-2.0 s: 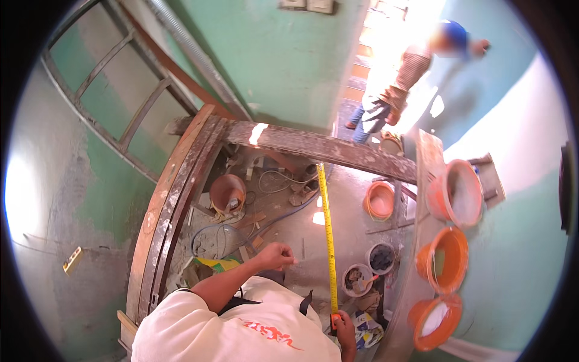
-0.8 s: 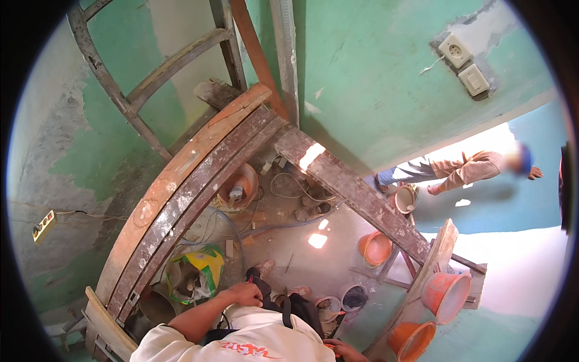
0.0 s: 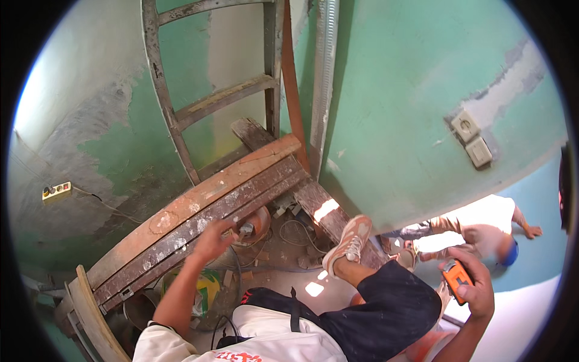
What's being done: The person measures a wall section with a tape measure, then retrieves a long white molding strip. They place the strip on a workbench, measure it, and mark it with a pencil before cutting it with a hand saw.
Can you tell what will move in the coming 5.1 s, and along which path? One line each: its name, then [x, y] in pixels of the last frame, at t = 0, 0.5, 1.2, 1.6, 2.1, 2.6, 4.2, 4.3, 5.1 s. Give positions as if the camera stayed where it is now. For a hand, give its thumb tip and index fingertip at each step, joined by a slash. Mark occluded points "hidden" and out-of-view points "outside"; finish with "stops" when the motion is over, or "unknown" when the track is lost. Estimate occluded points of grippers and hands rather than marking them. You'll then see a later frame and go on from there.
orange and black tape measure with yellow blade: [458, 281] [410, 169] hidden hidden hidden [393, 112] hidden hidden hidden
left hand: [235, 238]/[233, 225] [210, 119]/[205, 93] [220, 156]/[212, 119] [230, 139]/[218, 114] outside/[258, 4] outside [204, 65]/[202, 89] [191, 63]/[190, 86] [83, 193]/[119, 202]
right hand: [461, 289]/[453, 250] [411, 176]/[399, 163] [405, 136]/[394, 146] [416, 50]/[401, 71] outside/[392, 3] [407, 102]/[394, 119] [54, 271]/[64, 269] [52, 268]/[63, 268] [27, 234]/[32, 225]

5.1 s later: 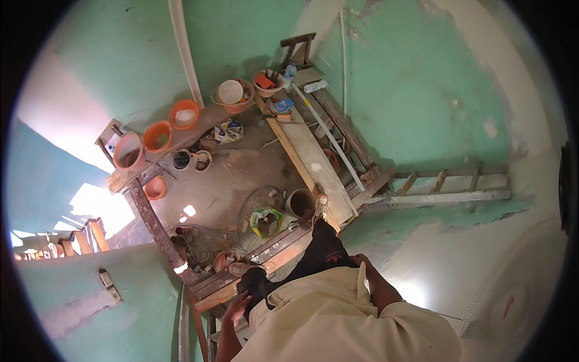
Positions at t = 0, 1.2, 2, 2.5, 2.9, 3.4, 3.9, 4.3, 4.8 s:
orange and black tape measure with yellow blade: hidden [400, 140] [421, 149] [421, 159] [411, 139] [408, 137] [440, 193] [448, 201] [417, 92]
left hand: [250, 297]/[247, 293] [395, 138]/[390, 139] [320, 41]/[320, 38] [362, 54]/[362, 58] [398, 104]/[396, 106] [403, 116]/[400, 120] [382, 65]/[381, 69] [371, 51]/[372, 54] [403, 46]/[400, 46]
right hand: [348, 258]/[353, 259] [400, 134]/[394, 137] [408, 168]/[408, 169] [409, 169]/[405, 170] [410, 137]/[406, 138] [407, 134]/[403, 135] [413, 220]/[416, 218] [397, 254]/[405, 257] [427, 222]/[423, 224]

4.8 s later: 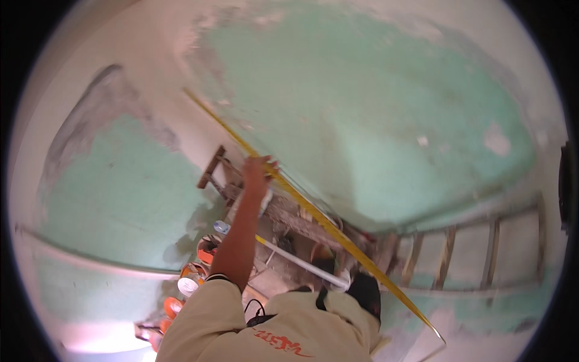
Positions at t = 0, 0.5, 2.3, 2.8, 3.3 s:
orange and black tape measure with yellow blade: [330, 228] [474, 230] outside [273, 31] [269, 26]
left hand: [263, 157]/[263, 154] [281, 58]/[282, 57] outside [213, 14]/[214, 16] [207, 21]/[210, 23]
right hand: outside [481, 248]/[474, 241] [513, 165]/[514, 160] [436, 224]/[437, 227] [450, 229]/[448, 231]

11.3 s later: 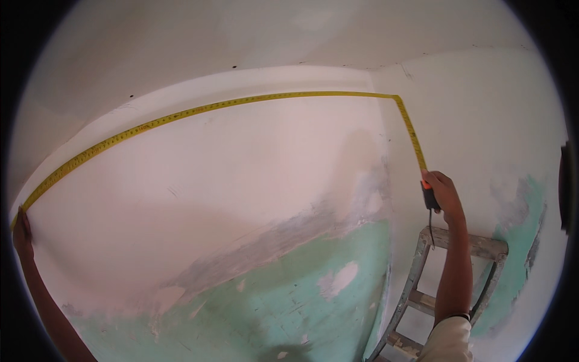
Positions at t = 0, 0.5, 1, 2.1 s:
orange and black tape measure with yellow blade: [430, 195] [392, 156] [385, 150] [379, 154]
right hand: [425, 170]/[425, 185] [387, 133]/[389, 148] [380, 130]/[381, 144] [376, 133]/[377, 146]

